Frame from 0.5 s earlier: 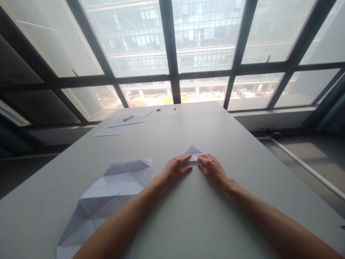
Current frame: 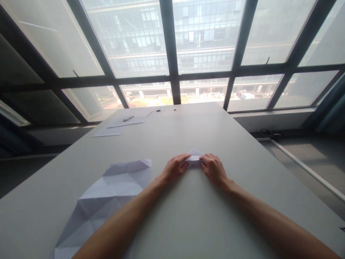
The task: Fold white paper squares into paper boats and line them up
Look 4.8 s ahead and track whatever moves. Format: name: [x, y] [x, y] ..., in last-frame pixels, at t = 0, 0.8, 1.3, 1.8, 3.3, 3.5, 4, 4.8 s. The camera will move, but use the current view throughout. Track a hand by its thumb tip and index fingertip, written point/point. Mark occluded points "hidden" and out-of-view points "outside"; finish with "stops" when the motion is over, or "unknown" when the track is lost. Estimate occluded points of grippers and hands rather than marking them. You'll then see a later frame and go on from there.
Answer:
left hand: [188, 163]/[193, 156] [184, 166]/[192, 163] [192, 169]/[197, 161] [191, 165]/[196, 164] [194, 170]/[195, 158] stops
right hand: [202, 163]/[199, 161] [205, 162]/[199, 162] [206, 159]/[205, 153] [208, 159]/[204, 152] [194, 167]/[200, 155] [195, 167]/[201, 155] unknown

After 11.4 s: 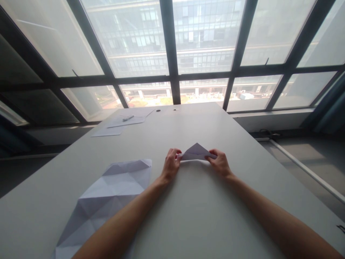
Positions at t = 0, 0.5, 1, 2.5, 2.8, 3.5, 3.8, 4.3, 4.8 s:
right hand: [206, 156]/[206, 155] [205, 156]/[206, 154] [205, 156]/[206, 155] [205, 157]/[203, 156] [207, 156]/[204, 156] [209, 150]/[210, 149] [208, 151]/[207, 153] [211, 154]/[211, 149] [210, 157]/[209, 150]

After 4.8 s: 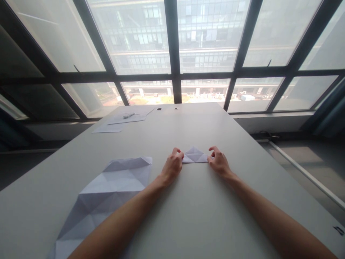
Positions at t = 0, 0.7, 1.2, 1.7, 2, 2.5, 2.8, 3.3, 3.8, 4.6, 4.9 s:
small folded white paper: [194, 156] [193, 155] [195, 156] [194, 153] [193, 156] [193, 166] [193, 167] [194, 166] [193, 165] [192, 157] [193, 157]
left hand: [179, 158]/[184, 160] [180, 158]/[182, 157] [180, 158]/[182, 158] [185, 158]/[187, 158] [189, 161]/[193, 158] [191, 168]/[197, 159] [192, 168]/[197, 159] [193, 172]/[198, 161] [193, 170]/[197, 159] [191, 163]/[188, 158] [189, 163]/[188, 154]
right hand: [210, 157]/[209, 150] [209, 156]/[210, 156] [212, 155]/[211, 154] [199, 161]/[200, 155] [196, 164]/[195, 159] [195, 165]/[196, 153] [197, 163]/[199, 152] [199, 162]/[199, 152] [199, 162]/[198, 154] [200, 161]/[202, 155] [202, 161]/[202, 156]

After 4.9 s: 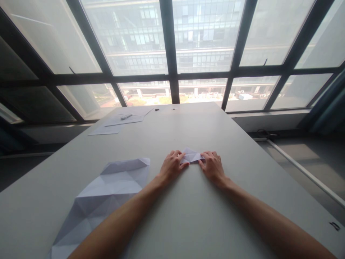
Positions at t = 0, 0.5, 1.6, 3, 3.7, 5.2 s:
small folded white paper: [191, 157] [192, 155] [188, 160] [189, 165] stops
left hand: [188, 163]/[187, 154] [188, 160]/[187, 154] [180, 156]/[187, 150] [192, 170]/[191, 155] [192, 171]/[191, 156] [193, 173]/[191, 154]
right hand: [200, 161]/[200, 156] [203, 160]/[200, 153] [190, 173]/[185, 172] [195, 167]/[188, 161] [195, 167]/[188, 163] [193, 169]/[187, 159]

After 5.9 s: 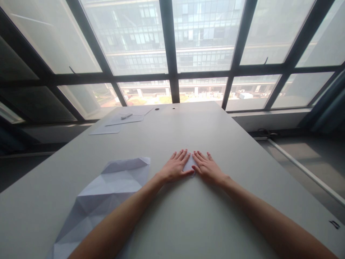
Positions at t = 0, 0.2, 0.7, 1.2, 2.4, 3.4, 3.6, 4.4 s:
left hand: [193, 172]/[191, 154] [193, 171]/[191, 153] [182, 159]/[187, 150] [182, 160]/[186, 161] [184, 157]/[187, 152] [191, 166]/[193, 155] [191, 165]/[192, 154] [189, 164]/[194, 158]
right hand: [192, 167]/[191, 155] [192, 167]/[192, 154] [195, 164]/[194, 154] [200, 162]/[194, 160] [206, 156]/[201, 153] [194, 163]/[192, 158] [195, 163]/[192, 159] [195, 161]/[194, 165]

